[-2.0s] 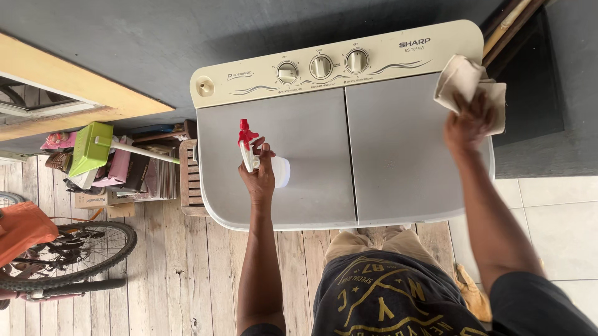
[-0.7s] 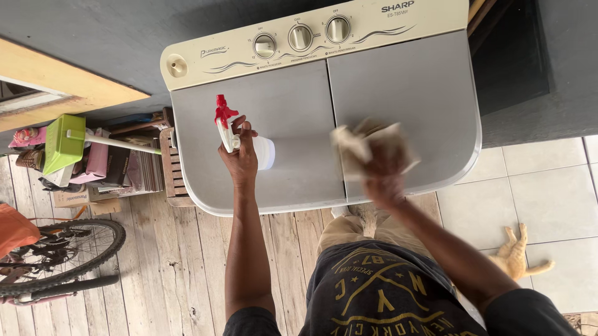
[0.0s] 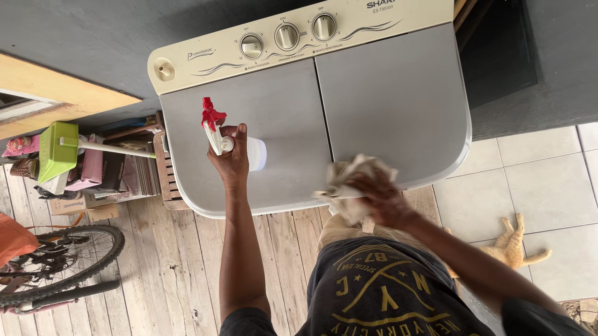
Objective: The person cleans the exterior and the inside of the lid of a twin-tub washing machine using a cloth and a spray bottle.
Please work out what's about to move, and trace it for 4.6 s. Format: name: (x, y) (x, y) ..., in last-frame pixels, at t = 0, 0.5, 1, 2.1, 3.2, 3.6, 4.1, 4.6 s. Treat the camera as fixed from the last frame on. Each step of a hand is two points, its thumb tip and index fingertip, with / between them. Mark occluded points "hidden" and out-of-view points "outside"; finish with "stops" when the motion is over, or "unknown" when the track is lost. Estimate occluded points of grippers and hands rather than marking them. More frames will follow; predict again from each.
beige cleaning cloth: (357, 186) (354, 189) (355, 139) (373, 34) (426, 62) (366, 114) (345, 106) (335, 89)
left hand: (243, 123)/(234, 124) (246, 151)/(208, 146) (315, 161)/(312, 154) (344, 132)/(315, 115) (341, 137)/(314, 120) (339, 138)/(312, 120) (337, 141)/(311, 121) (341, 137)/(313, 121)
right hand: (361, 203)/(343, 194) (359, 209)/(343, 195) (357, 161)/(342, 147) (370, 59)/(363, 39) (425, 85)/(412, 70) (378, 128)/(360, 125) (360, 124)/(345, 114) (343, 115)/(330, 97)

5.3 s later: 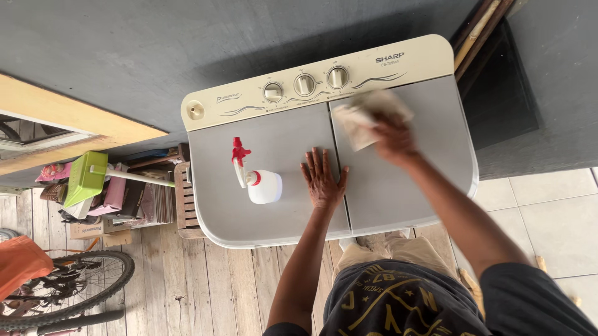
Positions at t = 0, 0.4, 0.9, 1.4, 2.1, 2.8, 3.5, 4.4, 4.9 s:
beige cleaning cloth: (373, 118) (342, 128) (409, 109) (356, 113) (367, 148) (423, 164) (467, 120) (459, 30) (448, 50)
left hand: (346, 167)/(322, 149) (345, 169)/(318, 150) (340, 167)/(318, 148) (325, 164)/(311, 146) (314, 167)/(302, 148) (318, 161)/(312, 144) (345, 158)/(321, 141) (349, 156)/(324, 140) (343, 154)/(318, 138)
right hand: (381, 138)/(369, 126) (347, 150)/(337, 138) (382, 135)/(390, 114) (340, 133)/(358, 101) (359, 186)/(348, 161) (405, 195)/(397, 171) (452, 148)/(442, 126) (463, 44)/(451, 48) (452, 64)/(444, 63)

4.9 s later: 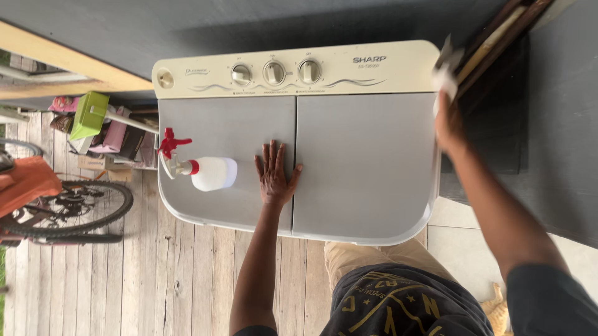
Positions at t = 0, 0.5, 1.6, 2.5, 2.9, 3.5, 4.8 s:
beige cleaning cloth: (446, 75) (435, 137) (355, 211) (310, 225) (316, 225) (319, 204) (394, 57)
left hand: (301, 166)/(281, 144) (299, 166)/(280, 143) (300, 162)/(282, 139) (303, 168)/(282, 141) (304, 173)/(285, 146) (304, 175)/(287, 146) (287, 156)/(277, 141)
right hand: (443, 92)/(441, 87) (422, 167)/(436, 141) (329, 238)/(326, 206) (304, 247)/(276, 235) (291, 245)/(285, 220) (305, 225)/(304, 205) (380, 96)/(376, 65)

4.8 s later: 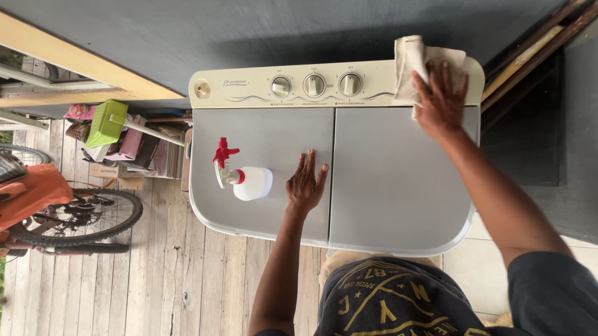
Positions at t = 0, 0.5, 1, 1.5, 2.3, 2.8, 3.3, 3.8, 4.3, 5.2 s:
white spray bottle with red nozzle: (245, 178) (245, 178) (245, 178) (245, 178) (247, 174) (246, 200) (233, 216) (212, 211) (219, 244) (204, 257)
beige cleaning cloth: (428, 72) (412, 62) (375, 127) (348, 146) (457, 132) (434, 134) (443, 141) (415, 158) (380, 165) (416, 157)
left hand: (324, 166)/(310, 151) (325, 165)/(311, 151) (326, 165)/(311, 151) (322, 185)/(311, 170) (257, 172)/(238, 137) (264, 184)/(261, 168) (247, 195)/(243, 192) (226, 196)/(221, 190) (238, 243)/(236, 222) (214, 240)/(207, 225)
right hand: (412, 109)/(410, 79) (405, 92)/(394, 70) (373, 150)/(361, 139) (344, 175)/(335, 161) (437, 155)/(435, 136) (428, 158)/(424, 141) (435, 170)/(434, 148) (416, 188)/(406, 167) (374, 188)/(366, 166) (396, 170)/(410, 153)

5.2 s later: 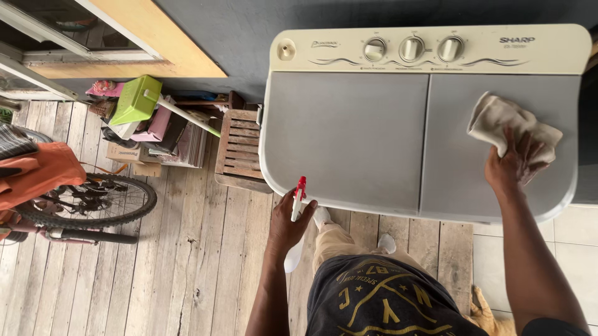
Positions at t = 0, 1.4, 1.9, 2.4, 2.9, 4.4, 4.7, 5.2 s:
white spray bottle with red nozzle: (295, 224) (271, 189) (278, 193) (270, 199) (267, 205) (272, 225) (264, 224) (272, 211)
beige cleaning cloth: (514, 131) (316, 99) (402, 98) (395, 112) (304, 111) (367, 181) (286, 145) (406, 200)
left hand: (315, 203)/(303, 189) (288, 173)/(283, 159) (293, 178)/(286, 163) (284, 185)/(277, 169) (281, 190)/(275, 176) (290, 206)/(281, 194) (279, 205)/(269, 192) (290, 194)/(283, 180)
right hand: (489, 145)/(503, 128) (317, 117)/(297, 107) (378, 111)/(380, 96) (394, 132)/(387, 124) (296, 134)/(287, 115) (358, 208)/(339, 185) (279, 171)/(262, 156) (405, 224)/(391, 211)

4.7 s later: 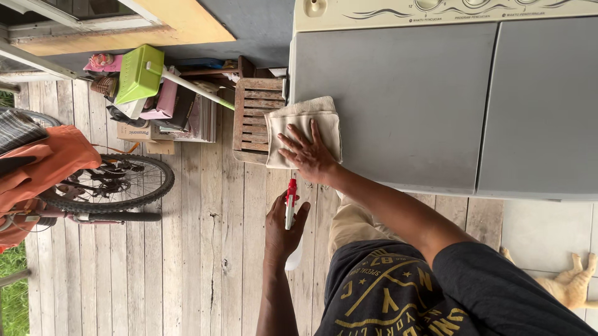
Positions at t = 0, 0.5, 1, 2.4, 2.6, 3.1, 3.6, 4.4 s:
white spray bottle with red nozzle: (292, 225) (299, 211) (266, 207) (283, 172) (282, 175) (283, 172) (299, 185) (339, 179)
beige cleaning cloth: (304, 133) (445, 185) (301, 108) (426, 61) (302, 72) (528, 78) (358, 6) (353, 43)
left hand: (308, 205)/(295, 191) (320, 192)/(310, 177) (284, 189)/(270, 173) (304, 161)/(297, 144) (304, 162)/(296, 143) (305, 161)/(298, 141) (320, 171)/(308, 153) (362, 166)/(349, 148)
right hand: (299, 163)/(278, 148) (443, 210)/(430, 199) (301, 113)/(290, 106) (401, 79)/(403, 68) (303, 97)/(285, 82) (468, 90)/(477, 75) (344, 44)/(335, 17) (364, 68)/(345, 54)

